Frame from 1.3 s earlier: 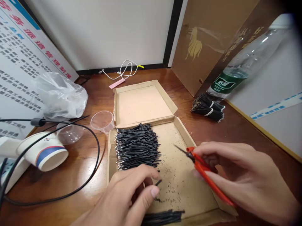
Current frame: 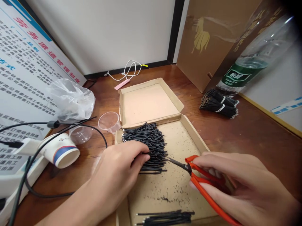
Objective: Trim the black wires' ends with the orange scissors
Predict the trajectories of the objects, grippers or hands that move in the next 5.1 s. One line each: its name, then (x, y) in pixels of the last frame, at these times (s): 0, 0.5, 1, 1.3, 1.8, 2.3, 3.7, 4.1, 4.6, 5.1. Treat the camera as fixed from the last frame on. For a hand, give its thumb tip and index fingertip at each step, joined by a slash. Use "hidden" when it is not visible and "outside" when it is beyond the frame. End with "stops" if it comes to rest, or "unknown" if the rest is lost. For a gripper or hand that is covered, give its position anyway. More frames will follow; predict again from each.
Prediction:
orange scissors: (196, 172) (198, 168) (201, 167) (199, 166) (198, 166) (192, 182) (193, 184) (193, 183) (201, 168) (198, 174)
short black wire: hidden hidden hidden hidden (159, 187) (152, 175) (151, 176) (152, 175) (145, 165) (152, 162)
left hand: (142, 153)/(146, 156) (170, 195)/(168, 201) (162, 211)/(164, 217) (160, 202)/(164, 203) (164, 189)/(161, 195) (164, 177)/(158, 184) (164, 176)/(160, 181) (165, 178)/(161, 185) (152, 164)/(154, 172) (161, 162)/(158, 167)
right hand: (195, 173)/(214, 192) (197, 166)/(218, 185) (201, 166)/(216, 182) (200, 164)/(217, 184) (195, 164)/(204, 177) (198, 177)/(190, 187) (201, 180)/(206, 200) (202, 179)/(210, 201) (190, 180)/(196, 180) (196, 174)/(192, 177)

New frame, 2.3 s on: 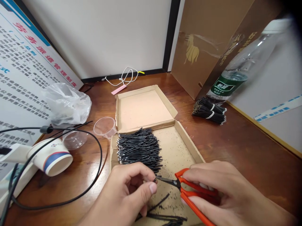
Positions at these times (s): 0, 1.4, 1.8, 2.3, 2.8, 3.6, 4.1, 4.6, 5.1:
orange scissors: (186, 188) (186, 191) (187, 189) (193, 174) (191, 180) (188, 186) (189, 186) (188, 185) (190, 178)
short black wire: (147, 181) (146, 183) (146, 181) (140, 171) (147, 168) (149, 177) (149, 176) (149, 176) (143, 167)
left hand: (159, 183)/(153, 191) (158, 182)/(155, 188) (160, 184)/(156, 192) (147, 171)/(149, 179) (155, 168)/(153, 174) (167, 180)/(156, 182) (162, 178)/(155, 182) (162, 179)/(156, 182) (150, 165)/(152, 173)
right hand: (191, 183)/(184, 193) (194, 185)/(198, 206) (195, 185)/(202, 207) (184, 186)/(189, 186) (189, 180)/(185, 183) (189, 184)/(189, 194) (193, 184)/(190, 197) (189, 183)/(186, 195) (189, 176)/(183, 180)

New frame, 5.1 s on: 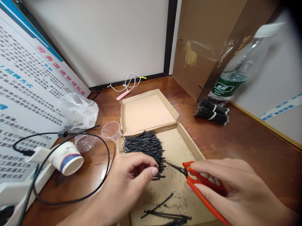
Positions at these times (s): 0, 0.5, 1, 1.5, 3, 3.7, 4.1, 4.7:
orange scissors: (192, 176) (195, 168) (196, 171) (192, 187) (191, 191) (193, 191) (192, 192) (198, 181)
short black wire: (147, 166) (148, 141) hidden hidden hidden hidden hidden hidden
short black wire: (158, 206) (158, 206) (156, 194) (155, 182) (154, 183) (153, 183) (153, 183) (146, 171)
left hand: (154, 164)/(156, 171) (147, 143)/(149, 144) (160, 186)/(164, 199) (161, 183)/(161, 191) (163, 183)/(160, 191) (162, 182)/(161, 189) (161, 182)/(161, 190) (153, 170)/(156, 179)
right hand: (191, 174)/(185, 178) (193, 170)/(205, 187) (196, 170)/(214, 192) (187, 197)/(193, 197) (198, 190)/(192, 198) (200, 187)/(194, 200) (201, 190)/(203, 206) (201, 181)/(206, 199)

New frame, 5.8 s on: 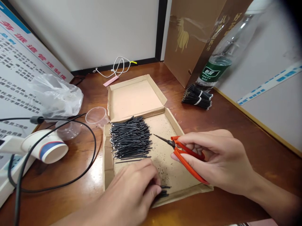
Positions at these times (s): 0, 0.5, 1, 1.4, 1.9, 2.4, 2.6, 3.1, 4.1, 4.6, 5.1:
orange scissors: (179, 148) (177, 149) (176, 149) (171, 167) (169, 169) (170, 167) (170, 168) (169, 169) (175, 152) (177, 144) (176, 145)
short black wire: hidden (133, 160) (138, 164) (133, 165) (134, 166) (134, 165) (135, 166) (135, 167) (130, 159) (133, 127) hidden
short black wire: hidden (137, 185) (137, 185) (137, 185) (137, 185) (137, 185) (137, 185) (137, 185) (137, 185) (137, 185) (149, 181)
left hand: (155, 184)/(157, 192) (134, 160)/(138, 164) (137, 160)/(142, 170) (144, 164)/(138, 168) (148, 166)/(139, 169) (149, 169)/(139, 168) (150, 171)/(139, 168) (151, 174)/(139, 170) (140, 159)/(136, 162) (134, 129)/(137, 128) (142, 176)/(144, 186)
right hand: (177, 149)/(189, 163) (173, 148)/(181, 159) (174, 149)/(188, 163) (172, 163)/(178, 175) (170, 166)/(183, 179) (171, 164)/(184, 177) (172, 165)/(185, 178) (170, 168)/(183, 180) unknown

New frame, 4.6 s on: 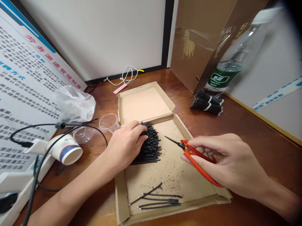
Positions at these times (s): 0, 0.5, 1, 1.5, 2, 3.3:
orange scissors: (189, 151) (188, 151) (194, 155) (182, 172) (181, 172) (183, 176)
short black wire: (146, 194) (161, 187) (147, 168) stops
left hand: (144, 135)/(146, 134) (153, 182)/(155, 192) (154, 166)/(155, 175) (155, 168)/(155, 176) stops
right hand: (184, 151)/(191, 160) (182, 151)/(193, 162) (188, 153)/(191, 157) (183, 169)/(191, 183) (186, 170)/(189, 182) (186, 174)/(184, 181)

